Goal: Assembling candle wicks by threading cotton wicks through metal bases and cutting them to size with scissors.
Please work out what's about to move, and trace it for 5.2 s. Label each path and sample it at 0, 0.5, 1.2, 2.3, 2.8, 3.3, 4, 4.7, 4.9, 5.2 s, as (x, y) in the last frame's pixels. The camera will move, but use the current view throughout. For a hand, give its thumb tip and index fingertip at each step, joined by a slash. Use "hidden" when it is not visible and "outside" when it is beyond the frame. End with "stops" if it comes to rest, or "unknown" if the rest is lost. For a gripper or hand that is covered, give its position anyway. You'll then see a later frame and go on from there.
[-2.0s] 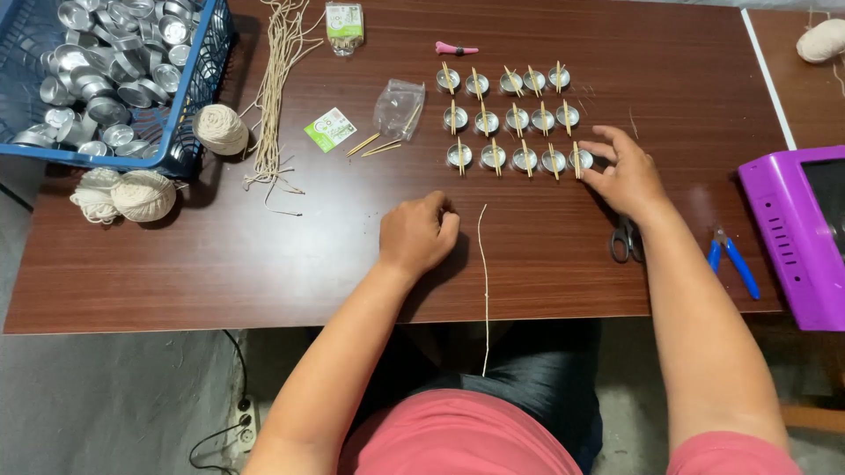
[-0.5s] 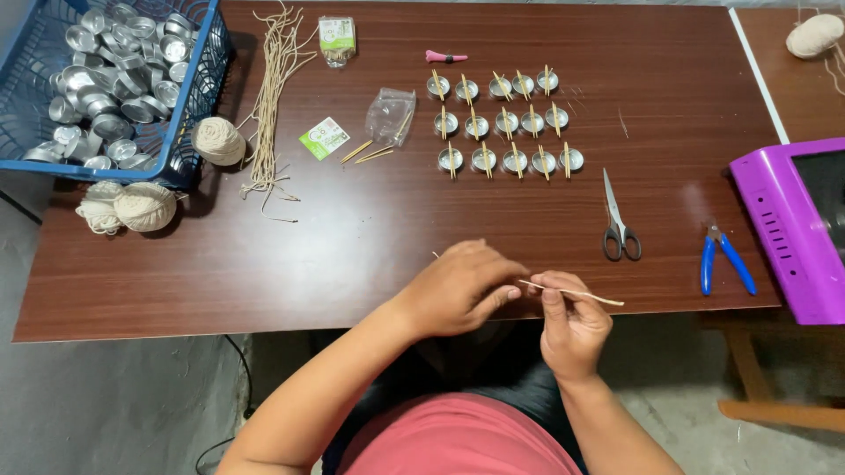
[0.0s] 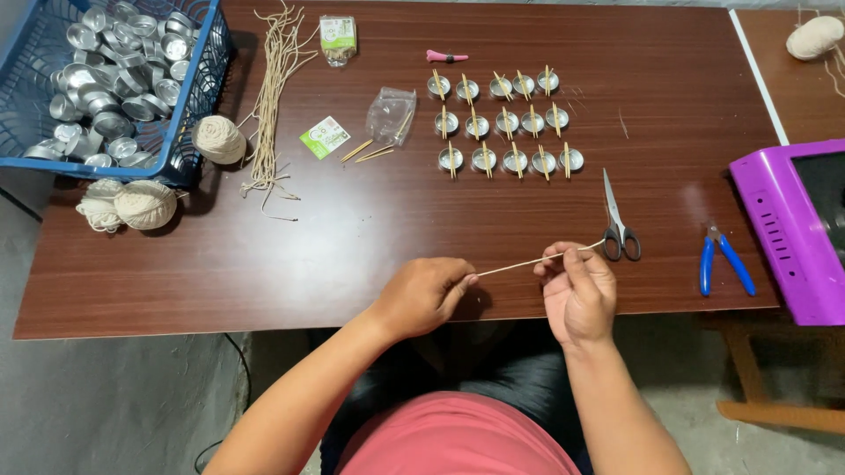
cotton wick strand: (508, 268) (455, 248) (371, 230) (325, 223) stops
empty aluminium tealight cup: hidden hidden hidden hidden hidden hidden (273, 152) (410, 245) (412, 245) (429, 242)
left hand: (471, 276)/(471, 284) (414, 255)/(414, 261) (326, 221)/(329, 224) (298, 249)/(287, 259) (126, 97)/(120, 100) (143, 163)/(114, 147) (289, 156)/(303, 138) (405, 262)/(407, 229) (406, 259)/(409, 229) (414, 248)/(420, 213)
right hand: (571, 251)/(558, 249) (574, 224)/(565, 221) (545, 234)/(540, 231) (527, 241)/(523, 241) (521, 245)/(515, 244) (520, 243)/(515, 242) (522, 240)/(515, 240) (489, 251)/(484, 241) (432, 263)/(427, 248) (445, 252)/(435, 250)

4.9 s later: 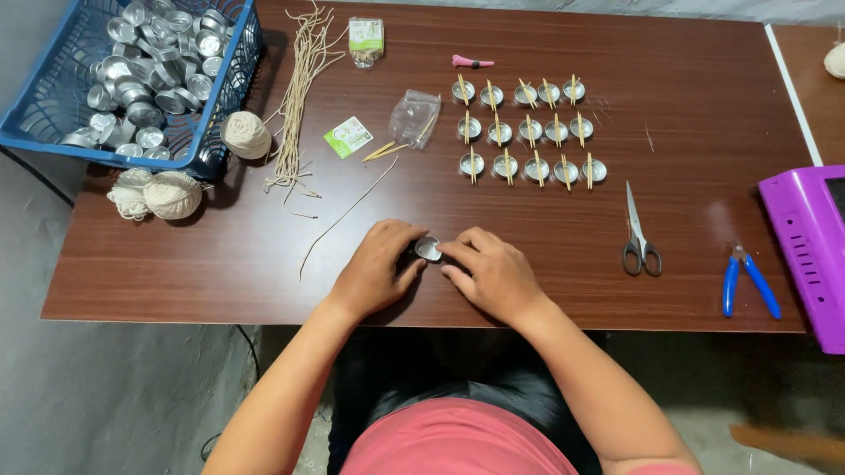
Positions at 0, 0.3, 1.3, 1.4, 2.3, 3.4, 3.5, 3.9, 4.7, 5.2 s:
empty aluminium tealight cup: (428, 248) (445, 246) (479, 230) (479, 228) (485, 241) (483, 240) (483, 240) (484, 239) (481, 234) (482, 242)
left hand: (421, 262)/(426, 232) (430, 251)/(437, 217) (467, 228)/(468, 227) (470, 226)/(471, 226) (478, 225)/(498, 235) (477, 217)/(495, 236) (479, 218)/(496, 238) (473, 207)/(500, 235) (479, 225)/(485, 219) (478, 244)/(473, 204)
right hand: (446, 267)/(442, 251) (461, 256)/(451, 254) (493, 233)/(487, 218) (489, 238)/(491, 205) (469, 259)/(479, 217) (466, 259)/(480, 219) (468, 255)/(479, 220) (469, 253)/(480, 220) (472, 246)/(477, 216) (465, 259)/(473, 222)

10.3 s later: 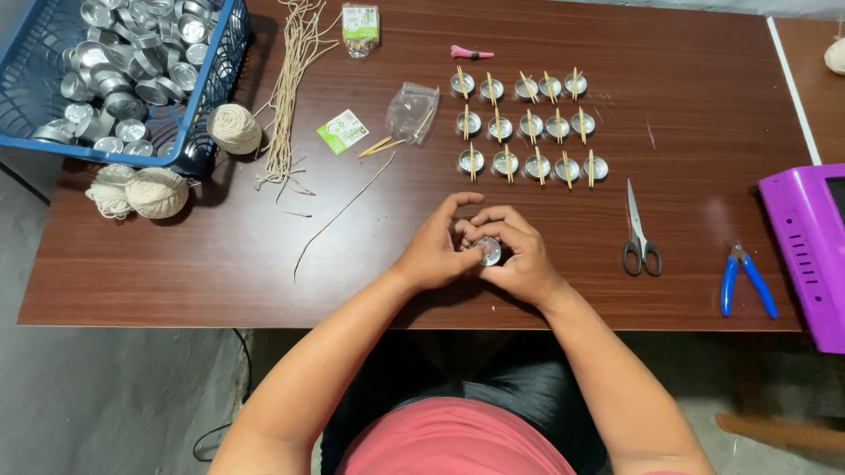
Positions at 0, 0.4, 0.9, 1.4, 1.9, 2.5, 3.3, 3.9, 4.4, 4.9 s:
empty aluminium tealight cup: (486, 251) (480, 248) (487, 254) (491, 256) (488, 246) (487, 240) (484, 243) (480, 236) stops
left hand: (482, 252)/(481, 199) (479, 245)/(476, 198) (482, 252)/(480, 200) (480, 250)/(480, 197) (480, 243)/(475, 196) (482, 239)/(475, 201) (478, 244)/(472, 202) (467, 215)/(455, 190) (351, 141)/(351, 129) (366, 151)/(364, 147)
right hand: (463, 263)/(469, 237) (465, 270)/(469, 221) (465, 270)/(476, 238) (461, 270)/(462, 234) (470, 260)/(469, 225) (470, 259)/(485, 222) (467, 263)/(471, 223) (466, 258)/(478, 215) (519, 210)/(522, 198) (508, 217)/(515, 201)

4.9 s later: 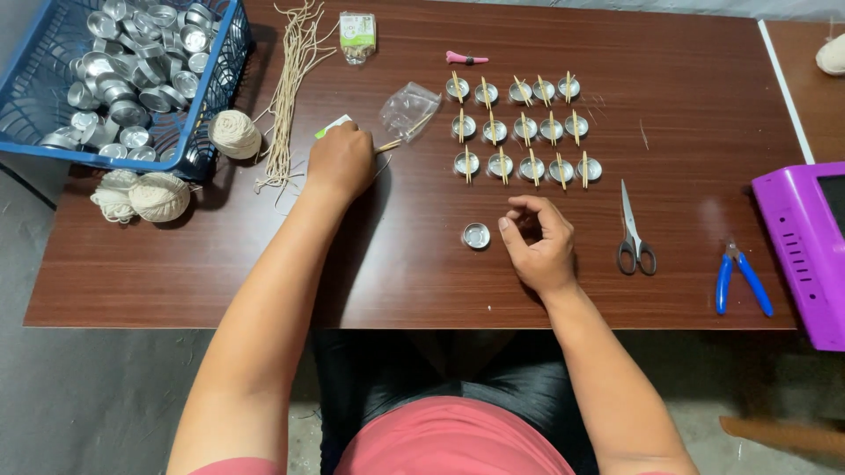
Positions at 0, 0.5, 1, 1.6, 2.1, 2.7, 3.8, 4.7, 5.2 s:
cotton wick strand: (346, 206) (346, 206) (346, 206) (336, 215) (399, 231) (411, 237) (411, 238) (403, 239) (402, 240)
pair of wooden toothpicks: (387, 146) (377, 136) (495, 229) (504, 220) (497, 229) (487, 240) (474, 246) (468, 241) (467, 242)
left hand: (364, 155)/(363, 152) (358, 150)/(355, 147) (490, 238)/(487, 237) (365, 188)/(360, 192) (450, 216)/(452, 217) (465, 230)/(472, 230) (472, 251)/(473, 244) (464, 235)/(466, 230) (466, 240)/(468, 234)
right hand: (503, 218)/(510, 202) (504, 219)/(513, 203) (495, 225)/(491, 234) (504, 215)/(499, 213) (496, 223)/(491, 225) (490, 236)/(486, 228) (473, 250)/(474, 245) (469, 242)/(462, 239) (468, 249)/(464, 248)

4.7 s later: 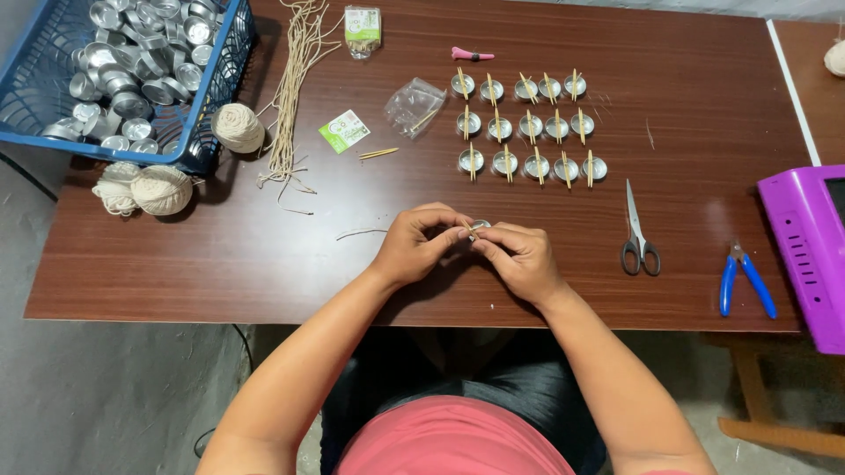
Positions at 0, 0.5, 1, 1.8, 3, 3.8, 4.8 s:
cotton wick strand: (409, 234) (408, 234) (410, 234) (432, 231) (383, 216) (373, 219) (377, 221)
pair of wooden toothpicks: (473, 237) (472, 238) (474, 240) (484, 227) (425, 242) (427, 250) (426, 251)
left hand: (469, 232)/(470, 226) (470, 237)/(473, 230) (472, 238)/(473, 235) (477, 243)/(477, 231) (429, 239)/(432, 242) (427, 250)/(430, 253) (426, 251)/(429, 256)
right hand: (474, 238)/(467, 236) (472, 246)/(469, 245) (472, 241)/(467, 251) (487, 229)/(481, 234) (623, 146)/(619, 139) (649, 164)/(636, 151) (648, 337)/(664, 316)

